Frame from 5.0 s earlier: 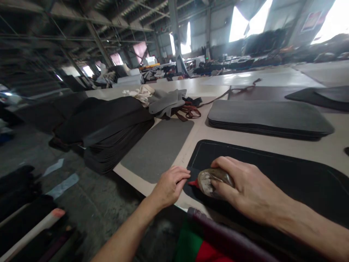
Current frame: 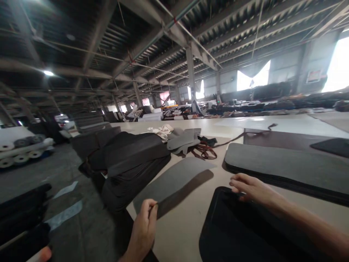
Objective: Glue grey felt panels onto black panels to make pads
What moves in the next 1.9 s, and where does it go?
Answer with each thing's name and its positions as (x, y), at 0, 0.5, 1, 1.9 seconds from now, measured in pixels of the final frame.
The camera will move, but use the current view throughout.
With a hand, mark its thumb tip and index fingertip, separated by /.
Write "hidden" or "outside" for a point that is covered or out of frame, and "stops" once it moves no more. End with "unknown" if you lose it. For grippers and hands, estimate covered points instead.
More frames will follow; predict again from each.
grey felt panel: (173, 183) (177, 196) (174, 203) (183, 194)
left hand: (157, 205)/(157, 207) (143, 224)/(138, 214) (145, 223)/(142, 224) (149, 219)/(144, 221)
right hand: (228, 180)/(228, 185) (207, 164)/(208, 165) unknown

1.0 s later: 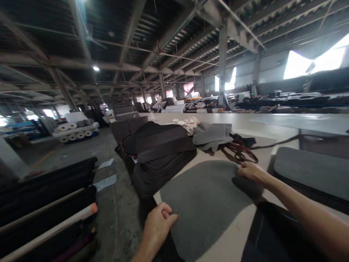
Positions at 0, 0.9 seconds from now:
grey felt panel: (203, 204) (223, 202)

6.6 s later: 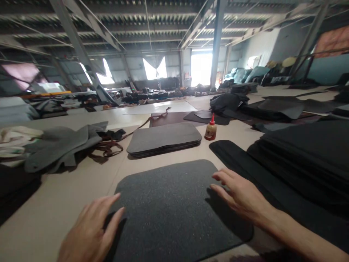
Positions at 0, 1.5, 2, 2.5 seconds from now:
grey felt panel: (174, 211) (168, 198) hidden hidden
right hand: (214, 186)/(213, 181) (200, 213)/(193, 190) unknown

